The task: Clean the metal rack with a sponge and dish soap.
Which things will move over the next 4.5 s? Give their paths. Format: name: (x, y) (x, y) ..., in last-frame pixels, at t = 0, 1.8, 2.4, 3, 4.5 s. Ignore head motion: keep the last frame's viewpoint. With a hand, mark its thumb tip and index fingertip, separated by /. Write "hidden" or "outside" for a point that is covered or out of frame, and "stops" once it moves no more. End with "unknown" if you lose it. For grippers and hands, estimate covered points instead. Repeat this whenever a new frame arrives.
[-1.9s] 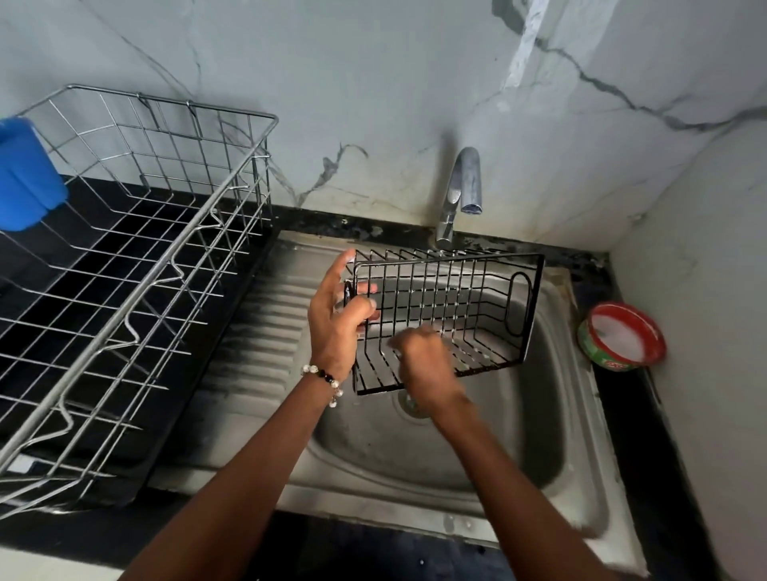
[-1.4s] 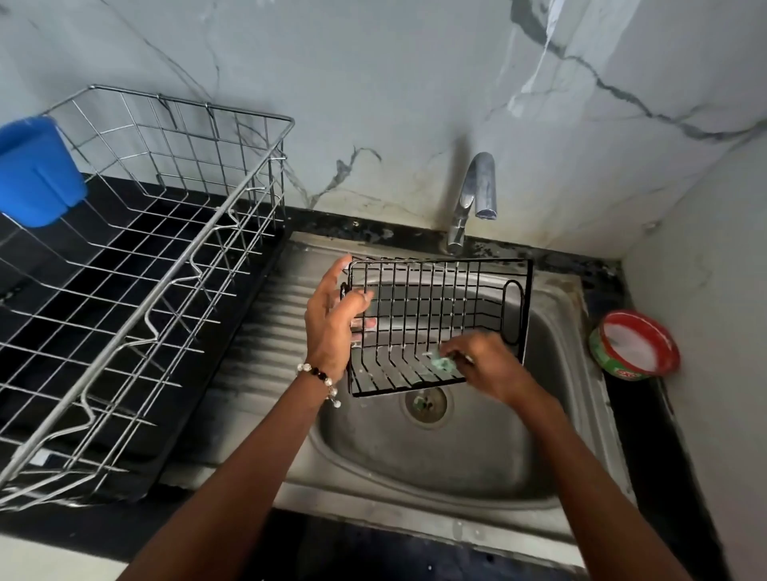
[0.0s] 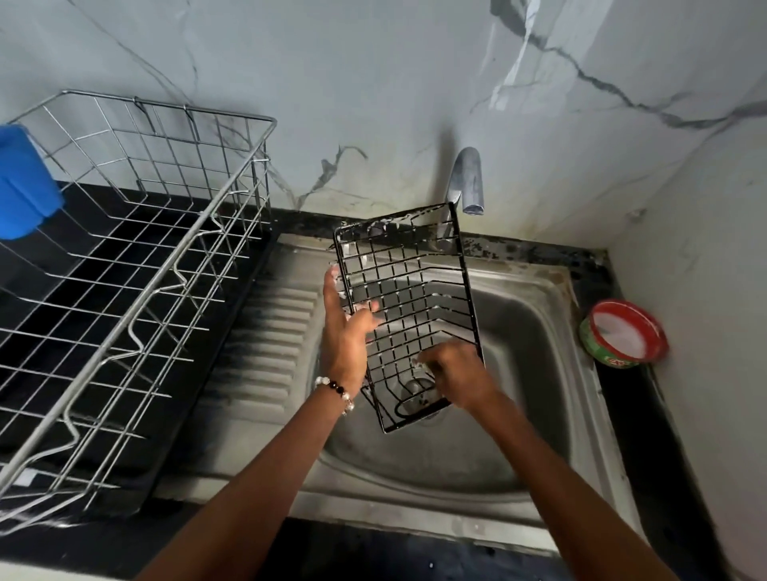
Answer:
black wire basket: (407, 314) (404, 306) (405, 306) (394, 319) (428, 343)
small green sponge: (423, 368) (422, 371) hidden hidden (469, 346)
left hand: (374, 307)/(340, 263) (370, 301)/(334, 250) (368, 301)/(331, 258) (360, 305)/(322, 280) (392, 287)/(320, 273)
right hand: (433, 366)/(417, 356) (423, 366)/(422, 371) (420, 373)/(407, 354) (439, 334)/(432, 325) (447, 335)/(435, 329)

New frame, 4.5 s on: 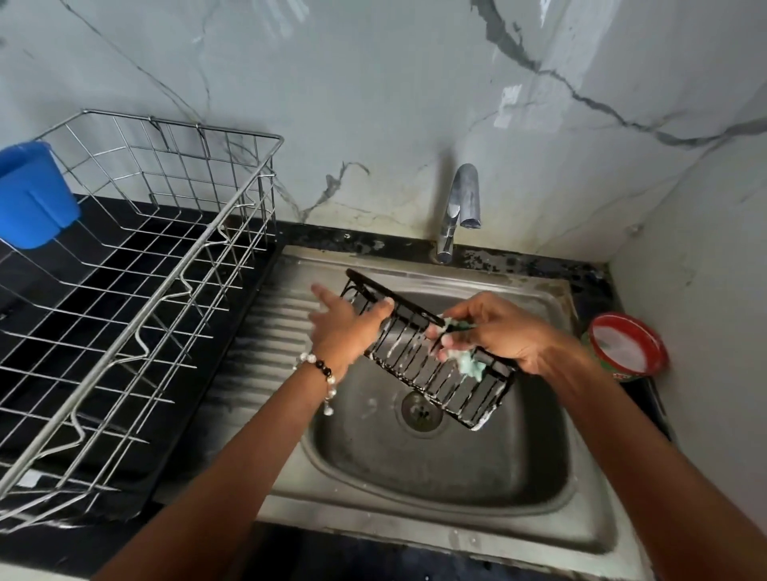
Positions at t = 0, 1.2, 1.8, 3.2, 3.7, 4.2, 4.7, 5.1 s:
black wire basket: (425, 353) (412, 364) (406, 331) (408, 334) (426, 327) (420, 346) (430, 359) (422, 336)
small green sponge: (465, 357) hidden (417, 366) (462, 326) (414, 319) (458, 293) (498, 271) (415, 287)
left hand: (391, 298)/(322, 284) (388, 313)/(395, 328) (360, 324)/(376, 324) (359, 352)/(364, 342) (363, 334)/(372, 333) (371, 334)/(383, 338) (375, 331)/(385, 348) (405, 249)/(413, 290)
right hand: (444, 346)/(432, 340) (470, 338)/(430, 317) (419, 407)/(373, 373) (485, 336)/(449, 304) (420, 355)/(389, 303) (443, 324)/(423, 261) (494, 271)/(477, 257) (436, 293)/(422, 277)

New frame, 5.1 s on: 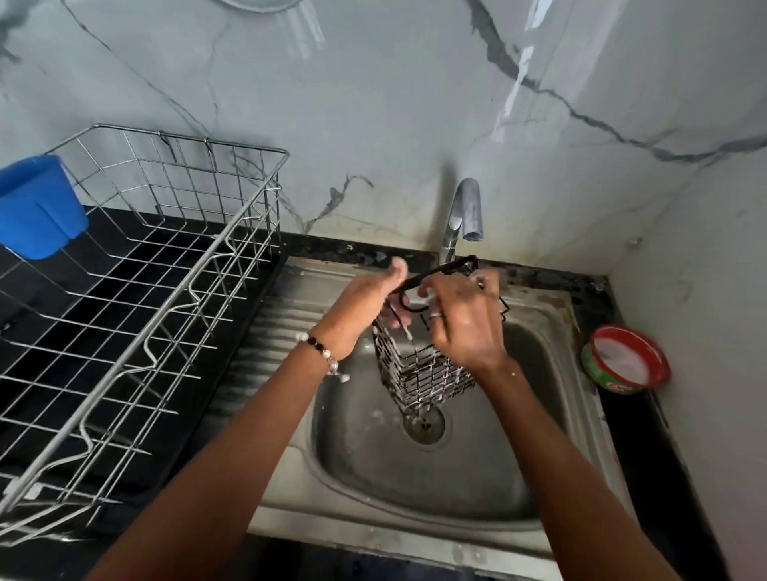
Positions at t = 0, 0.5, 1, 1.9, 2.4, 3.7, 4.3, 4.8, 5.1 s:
black wire basket: (425, 347) (412, 336) (410, 351) (424, 345) (455, 336) (437, 357) (454, 373) (457, 367) (455, 358)
small green sponge: (418, 298) hidden hidden (486, 300) (406, 313) (526, 339) (543, 370) (584, 360) (611, 355)
left hand: (409, 261)/(416, 302) (381, 267)/(391, 282) (380, 283)/(386, 298) (375, 306)/(388, 312) (398, 273)/(403, 287) (379, 302)/(372, 318) (395, 316)/(389, 325) (401, 312)/(397, 321) (398, 302)/(394, 310)
right hand: (440, 305)/(426, 289) (461, 321)/(419, 286) (447, 318)/(411, 283) (486, 298)/(475, 296) (426, 328)/(406, 293) (552, 366)/(530, 327) (559, 375)/(548, 357) (611, 347)/(621, 332) (511, 327)/(521, 292)

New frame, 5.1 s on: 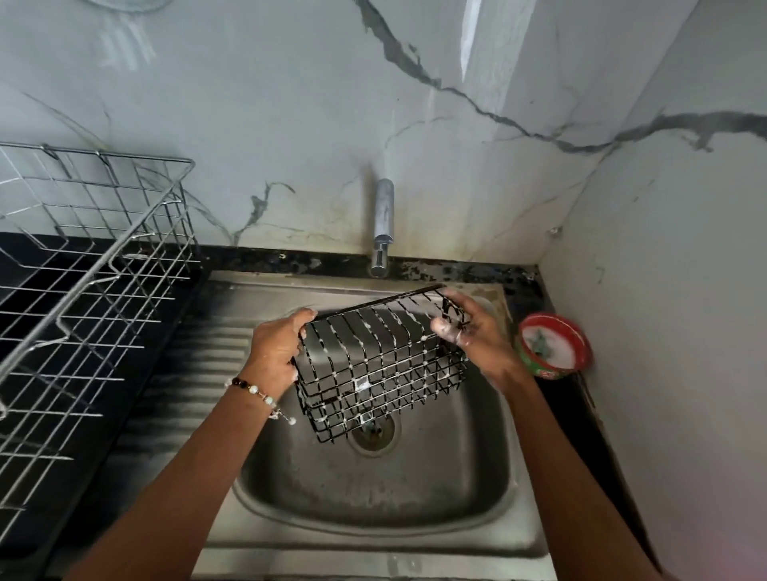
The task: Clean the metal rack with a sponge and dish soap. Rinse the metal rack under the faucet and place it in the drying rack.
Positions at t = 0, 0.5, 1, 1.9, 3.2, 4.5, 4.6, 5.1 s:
black wire basket: (379, 363) (370, 356) (383, 354) (367, 333) (367, 354) (355, 340) (352, 338) (359, 341)
chrome faucet handle: (379, 266) (379, 266) (375, 255) (357, 267) stops
left hand: (318, 311)/(315, 319) (310, 314)/(306, 324) (355, 271)/(385, 246) (326, 344)/(300, 342) (379, 327)/(353, 309) (345, 310)/(329, 296) (339, 310)/(323, 301) (340, 313)/(321, 308)
right hand: (430, 326)/(441, 290) (411, 336)/(435, 303) (420, 324)/(449, 309) (403, 309)/(433, 323) (391, 272)/(381, 261) (372, 263)/(365, 263) (365, 266)/(357, 265) (370, 272)/(351, 267)

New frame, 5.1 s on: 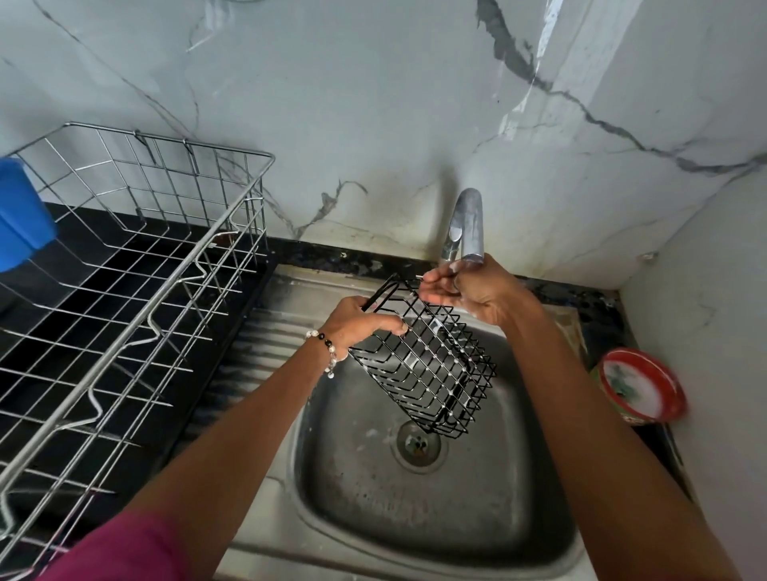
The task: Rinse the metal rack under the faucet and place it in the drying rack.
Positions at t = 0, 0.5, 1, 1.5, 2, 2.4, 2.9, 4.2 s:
black wire basket: (427, 359) (420, 358) (411, 369) (402, 360) (400, 356) (395, 355) (426, 391) (472, 368)
left hand: (410, 329)/(387, 319) (387, 322)/(373, 317) (384, 336)/(374, 318) (374, 344)/(370, 319) (370, 350)/(362, 326) (355, 357)/(347, 338) (389, 334)/(390, 356) (446, 317)/(453, 321)
right hand: (448, 289)/(430, 283) (444, 289)/(423, 284) (447, 286)/(430, 283) (448, 290)/(428, 280) (457, 294)/(438, 286) (422, 360)/(425, 331) (436, 380)/(443, 361) (470, 289)/(448, 291)

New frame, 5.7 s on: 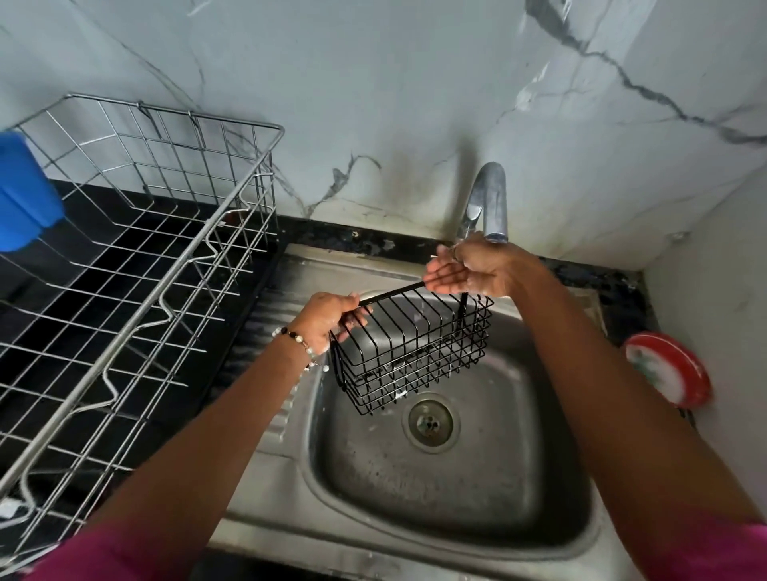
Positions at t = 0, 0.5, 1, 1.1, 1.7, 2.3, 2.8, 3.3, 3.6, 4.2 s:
black wire basket: (411, 347) (411, 352) (419, 344) (420, 347) (418, 354) (424, 360) (431, 362) (426, 384) (421, 377) (439, 367)
left hand: (358, 298)/(366, 314) (354, 310)/(364, 322) (359, 314)/(366, 326) (359, 326)/(367, 336) (411, 288)/(421, 303) (429, 292)/(431, 315) (438, 279)/(459, 313) (442, 271)/(456, 317) (448, 287)/(465, 317) (451, 293)/(457, 304)
right hand: (436, 262)/(427, 273) (460, 257)/(447, 269) (466, 285)/(479, 288) (462, 294)/(478, 283) (439, 312)/(457, 271) (476, 265)/(465, 266) (477, 259)/(461, 266) (470, 259)/(454, 264) (487, 263)/(471, 266) (484, 259)/(467, 263)

